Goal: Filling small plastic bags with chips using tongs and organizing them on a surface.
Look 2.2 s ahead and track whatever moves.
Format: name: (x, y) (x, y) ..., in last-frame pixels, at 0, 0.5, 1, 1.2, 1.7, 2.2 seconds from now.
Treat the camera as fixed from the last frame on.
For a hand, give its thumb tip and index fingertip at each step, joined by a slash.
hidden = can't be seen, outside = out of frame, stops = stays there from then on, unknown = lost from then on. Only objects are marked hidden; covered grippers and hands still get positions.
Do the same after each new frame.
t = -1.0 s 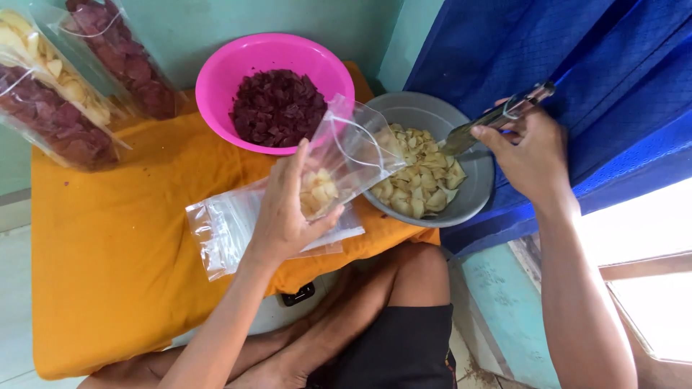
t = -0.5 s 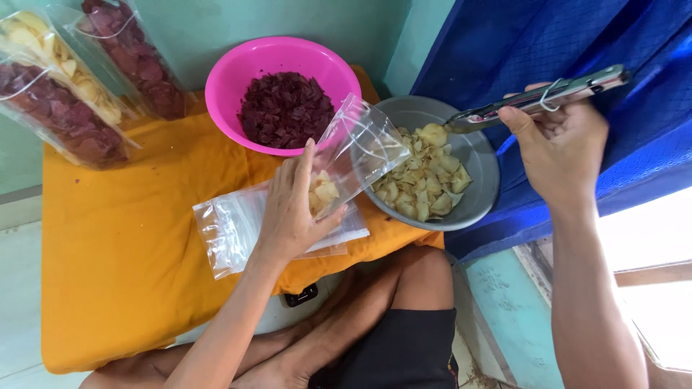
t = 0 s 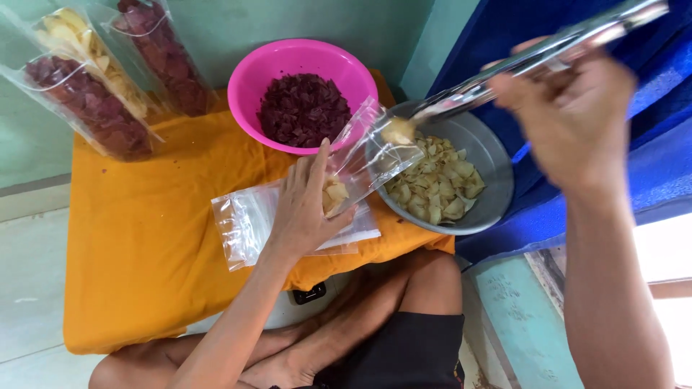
metal tongs: (535, 59) (542, 88) (525, 126) (544, 103) (509, 50) (428, 86)
clear plastic bag partly filled with yellow chips: (361, 160) (345, 148) (353, 148) (351, 151) (352, 149) (368, 155)
yellow chip: (398, 131) (333, 168) (334, 177) (331, 179) (332, 177) hidden
pale chip with orange spot: hidden hidden (476, 184) (469, 159) (380, 105) (355, 173)
left hand: (354, 208)/(325, 142) (357, 199)/(304, 135) (362, 207)/(314, 146) (363, 210)/(311, 146) (358, 209)/(309, 146) (359, 212)/(315, 149)
right hand: (493, 80)/(518, 74) (511, 108)/(529, 84) (506, 136)/(524, 132) (521, 114)/(539, 107) (487, 50)/(512, 32) (407, 109)/(420, 82)

